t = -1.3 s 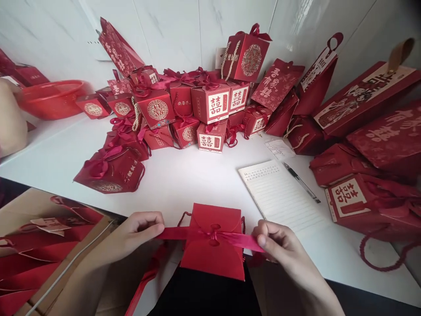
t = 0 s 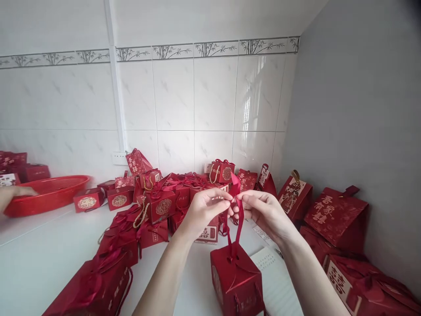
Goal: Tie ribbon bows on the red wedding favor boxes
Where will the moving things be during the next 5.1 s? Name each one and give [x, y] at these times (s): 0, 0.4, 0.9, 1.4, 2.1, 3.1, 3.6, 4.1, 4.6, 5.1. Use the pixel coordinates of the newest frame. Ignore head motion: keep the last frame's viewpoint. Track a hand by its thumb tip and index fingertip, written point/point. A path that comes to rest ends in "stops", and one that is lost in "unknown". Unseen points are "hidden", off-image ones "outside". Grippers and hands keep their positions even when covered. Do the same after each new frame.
red favor box with satin ribbon: [236, 281] [225, 266] [231, 272] [242, 277] outside outside outside outside outside outside
left hand: [231, 204]/[231, 202] [233, 195]/[228, 186] [236, 199]/[233, 201] [237, 202]/[231, 205] [188, 232]/[178, 242] outside outside outside outside outside
right hand: [242, 197]/[237, 203] [239, 202]/[240, 190] [245, 200]/[245, 204] [258, 197]/[257, 199] [299, 234]/[303, 242] outside outside outside outside outside

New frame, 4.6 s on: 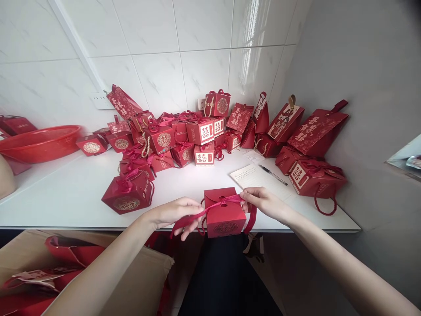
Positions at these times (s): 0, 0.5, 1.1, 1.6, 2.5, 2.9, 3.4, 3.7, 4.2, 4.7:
red favor box with satin ribbon: [224, 212] [221, 212] [221, 213] [220, 215] [217, 219] stops
left hand: [208, 210]/[197, 225] [204, 201]/[192, 208] [205, 207]/[192, 211] [206, 200]/[199, 210] [205, 200]/[208, 205] [212, 187]/[214, 187] [211, 203]/[212, 204] [217, 198]/[217, 203] [212, 194]/[215, 206] [211, 193]/[213, 205]
right hand: [237, 192]/[243, 206] [239, 194]/[244, 206] [240, 201]/[246, 208] [236, 199]/[237, 205] [215, 197]/[211, 194] [215, 200]/[211, 204] [214, 198]/[218, 197] [217, 195]/[219, 197] [221, 196]/[220, 197] [221, 200]/[220, 202]

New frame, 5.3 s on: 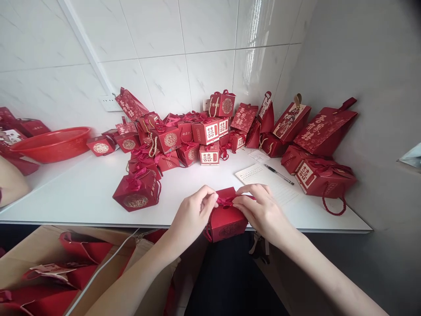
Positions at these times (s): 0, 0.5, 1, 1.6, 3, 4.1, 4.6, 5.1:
red favor box with satin ribbon: [226, 216] [225, 216] [227, 215] [226, 214] [228, 213] [230, 212] [233, 207] [233, 209]
left hand: [214, 195]/[214, 205] [211, 197]/[211, 207] [216, 207]/[220, 214] [212, 203]/[209, 213] [209, 206]/[205, 224] [212, 206]/[208, 218] [222, 206]/[219, 216] [218, 208]/[217, 211]
right hand: [238, 202]/[234, 203] [237, 205]/[233, 208] [241, 205]/[238, 210] [246, 200]/[244, 206] [238, 205]/[251, 214] [247, 203]/[254, 214] [248, 186]/[250, 190] [224, 198]/[230, 199]

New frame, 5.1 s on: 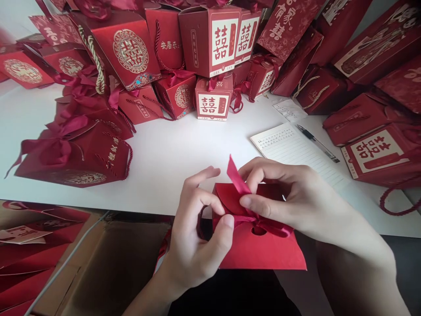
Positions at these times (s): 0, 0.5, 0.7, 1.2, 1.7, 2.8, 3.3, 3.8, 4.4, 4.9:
red favor box with satin ribbon: [258, 228] [261, 227] [263, 235] [262, 235] [265, 235] [265, 234] [265, 234] [265, 233] [266, 234] [269, 231]
left hand: [223, 214]/[222, 223] [254, 233]/[264, 217] [246, 231]/[270, 216] [253, 221]/[264, 228] [253, 221]/[263, 231] [254, 218]/[258, 228] [257, 218]/[259, 227] [261, 217]/[260, 231] [259, 220]/[261, 238] [260, 220]/[259, 202]
right hand: [239, 202]/[249, 203] [241, 176]/[253, 184] [238, 176]/[253, 181] [307, 191]/[306, 223] [284, 185]/[290, 192] [310, 172]/[309, 170] [294, 218]/[308, 252] [326, 227]/[333, 259] [232, 161]/[241, 173] [366, 210]/[324, 229]

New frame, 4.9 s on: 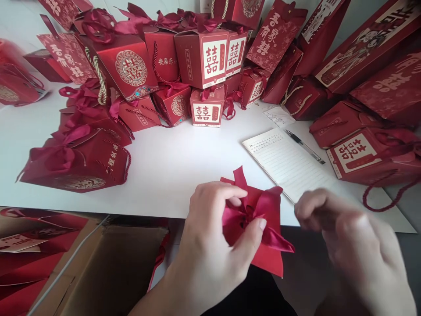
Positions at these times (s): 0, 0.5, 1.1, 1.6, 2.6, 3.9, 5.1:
red favor box with satin ribbon: [253, 225] [246, 224] [244, 220] [245, 220] [247, 222] [253, 223] [253, 226]
left hand: [246, 216]/[244, 200] [219, 207]/[206, 228] [214, 202]/[200, 226] [219, 220]/[219, 212] [243, 212]/[251, 217] [247, 212]/[248, 219] [246, 203]/[249, 208]
right hand: [329, 201]/[303, 222] [269, 230]/[291, 262] [279, 215]/[295, 242] [292, 241]/[290, 220] unknown

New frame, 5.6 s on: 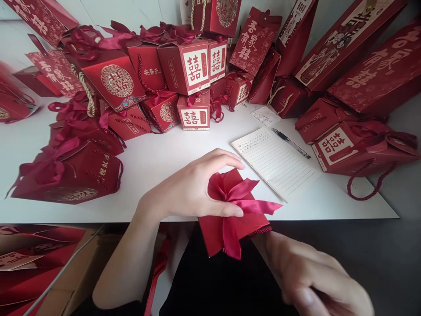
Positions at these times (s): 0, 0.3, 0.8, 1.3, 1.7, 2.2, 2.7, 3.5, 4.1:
red favor box with satin ribbon: [230, 213] [230, 211] [210, 193] [201, 188] [212, 199] [221, 211] [223, 213] [228, 210] [233, 211]
left hand: [243, 209]/[244, 171] [244, 226]/[218, 168] [192, 211]/[172, 170] [171, 199]/[170, 203] [185, 205]/[181, 217] [207, 238]/[204, 253] [209, 248]/[213, 257] [219, 202]/[226, 205] [217, 210]/[229, 206]
right hand: [301, 282]/[297, 306] [291, 236]/[290, 196] [224, 241]/[239, 177] [234, 220]/[240, 183] [218, 225]/[234, 165] [222, 236]/[243, 179] [224, 253]/[226, 221] [247, 248]/[237, 250] [265, 248]/[264, 263]

